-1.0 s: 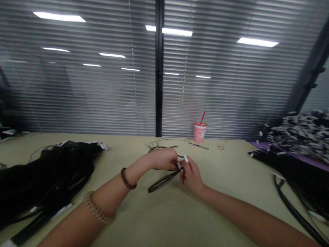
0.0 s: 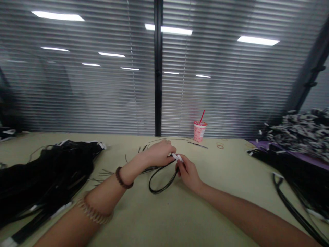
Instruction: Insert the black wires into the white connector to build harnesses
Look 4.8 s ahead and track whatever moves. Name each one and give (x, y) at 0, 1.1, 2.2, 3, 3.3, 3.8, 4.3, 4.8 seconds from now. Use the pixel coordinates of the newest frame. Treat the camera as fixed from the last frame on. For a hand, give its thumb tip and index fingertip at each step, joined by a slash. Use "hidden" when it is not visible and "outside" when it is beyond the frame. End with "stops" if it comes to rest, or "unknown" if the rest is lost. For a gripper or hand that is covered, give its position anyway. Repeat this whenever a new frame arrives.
black wire harness with white connectors: (167, 163) (165, 159) (172, 140) (165, 158) (151, 181) (146, 188) (150, 193) (150, 194)
left hand: (175, 157)/(172, 158) (175, 148)/(168, 152) (166, 126)/(171, 128) (162, 147)/(163, 150) (146, 170)/(150, 173) (144, 172)/(150, 174) (149, 177)/(154, 182) (148, 177)/(157, 179)
right hand: (178, 161)/(174, 159) (171, 172)/(173, 156) (186, 143)/(177, 157) (170, 170)/(173, 172) (164, 192)/(165, 192) (162, 199)/(171, 209) (164, 191)/(150, 193) (160, 192)/(157, 200)

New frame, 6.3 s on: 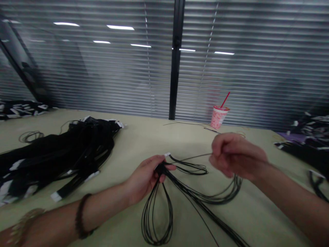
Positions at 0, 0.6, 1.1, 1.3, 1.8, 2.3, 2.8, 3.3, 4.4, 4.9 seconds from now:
black wire harness with white connectors: (166, 173) (166, 174) (165, 177) (166, 177) (166, 178) (166, 179) (166, 185) stops
left hand: (166, 157)/(169, 161) (165, 159)/(169, 163) (167, 161)/(171, 168) (168, 161)/(171, 168) (168, 163)/(170, 169) (169, 162)/(173, 172) (168, 166)/(170, 177) (170, 166)/(171, 177) (170, 165)/(172, 176) (172, 167)/(174, 179)
right hand: (217, 154)/(213, 159) (215, 129)/(210, 128) (180, 174)/(182, 184) (180, 176)/(183, 185) (181, 178)/(184, 185) (180, 178)/(184, 185) (177, 183)/(181, 187) (177, 186)/(178, 189) (174, 184)/(179, 185) (175, 183)/(179, 185)

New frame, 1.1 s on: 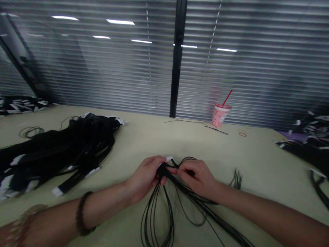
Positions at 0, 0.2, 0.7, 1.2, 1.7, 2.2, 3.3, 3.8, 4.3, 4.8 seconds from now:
black wire harness with white connectors: (166, 174) (166, 174) (167, 175) (167, 176) (166, 181) (167, 182) (167, 182) (167, 183) (168, 176) (169, 176)
left hand: (168, 158)/(171, 165) (169, 158)/(172, 165) (169, 160)/(171, 166) (169, 159)/(173, 169) (169, 163)/(171, 174) (170, 163)/(172, 174) (171, 162)/(173, 173) (173, 164)/(174, 176) (169, 156)/(171, 164) (170, 156)/(174, 165)
right hand: (181, 171)/(183, 181) (181, 173)/(184, 182) (182, 175)/(184, 182) (181, 175)/(185, 182) (178, 180)/(182, 184) (177, 183)/(179, 186) (175, 181)/(180, 182) (176, 180)/(180, 182) (188, 165)/(188, 162) (195, 147)/(193, 144)

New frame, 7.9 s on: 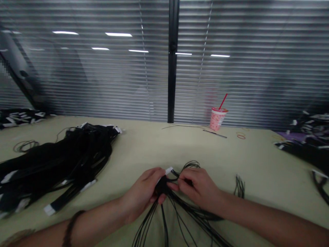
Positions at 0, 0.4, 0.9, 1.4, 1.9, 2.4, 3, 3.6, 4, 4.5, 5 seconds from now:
black wire harness with white connectors: (165, 188) (166, 189) (166, 190) (166, 190) (166, 190) (166, 193) (167, 197) (167, 190) (164, 182) stops
left hand: (167, 170)/(169, 181) (168, 170)/(169, 182) (168, 170)/(169, 183) (168, 170)/(168, 181) (168, 170)/(170, 181) (171, 174)/(173, 185) (176, 178)/(176, 190) (170, 169)/(172, 179) (163, 162)/(171, 167) (164, 164)/(174, 166) (165, 164)/(175, 165)
right hand: (179, 182)/(184, 190) (177, 183)/(185, 189) (174, 187)/(185, 191) (176, 185)/(185, 190) (175, 187)/(183, 191) (175, 188)/(181, 191) (178, 187)/(181, 191) (192, 163)/(193, 158) (200, 152)/(208, 151) (179, 186)/(174, 191) (186, 186)/(182, 189)

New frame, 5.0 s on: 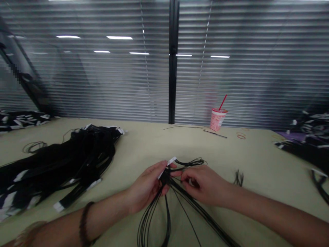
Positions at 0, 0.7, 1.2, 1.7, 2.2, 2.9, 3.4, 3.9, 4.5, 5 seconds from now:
black wire harness with white connectors: (168, 180) (166, 177) (166, 182) (166, 182) (166, 183) (166, 183) (166, 182) (165, 184) (169, 193) (168, 188)
left hand: (167, 163)/(176, 163) (165, 160)/(171, 163) (169, 164)/(175, 174) (167, 164)/(174, 172) (167, 163)/(173, 171) (168, 164)/(173, 173) (168, 164)/(174, 173) (168, 164)/(173, 174) (175, 171)/(178, 183) (170, 166)/(174, 177)
right hand: (188, 184)/(184, 186) (257, 108)/(240, 113) (185, 175)/(187, 185) (185, 181)/(188, 188) (186, 182)/(189, 188) (184, 184)/(187, 190) (182, 184)/(185, 190) (182, 186)/(184, 191) (182, 184)/(182, 188) (182, 180)/(180, 178)

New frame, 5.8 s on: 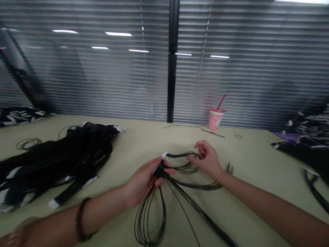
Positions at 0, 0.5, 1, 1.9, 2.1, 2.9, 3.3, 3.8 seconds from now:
black wire harness with white connectors: (163, 175) (163, 173) (167, 178) (163, 177) (163, 179) (164, 183) stops
left hand: (163, 157)/(167, 164) (162, 158)/(167, 163) (164, 162)/(172, 167) (162, 158)/(167, 166) (163, 159)/(168, 169) (167, 163)/(170, 174) stops
right hand: (189, 158)/(195, 150) (183, 176)/(179, 175) (176, 179)/(175, 185) (238, 113)/(231, 116) (227, 119)/(222, 121) (182, 179)/(187, 190) (183, 176)/(188, 187) (184, 175)/(190, 185)

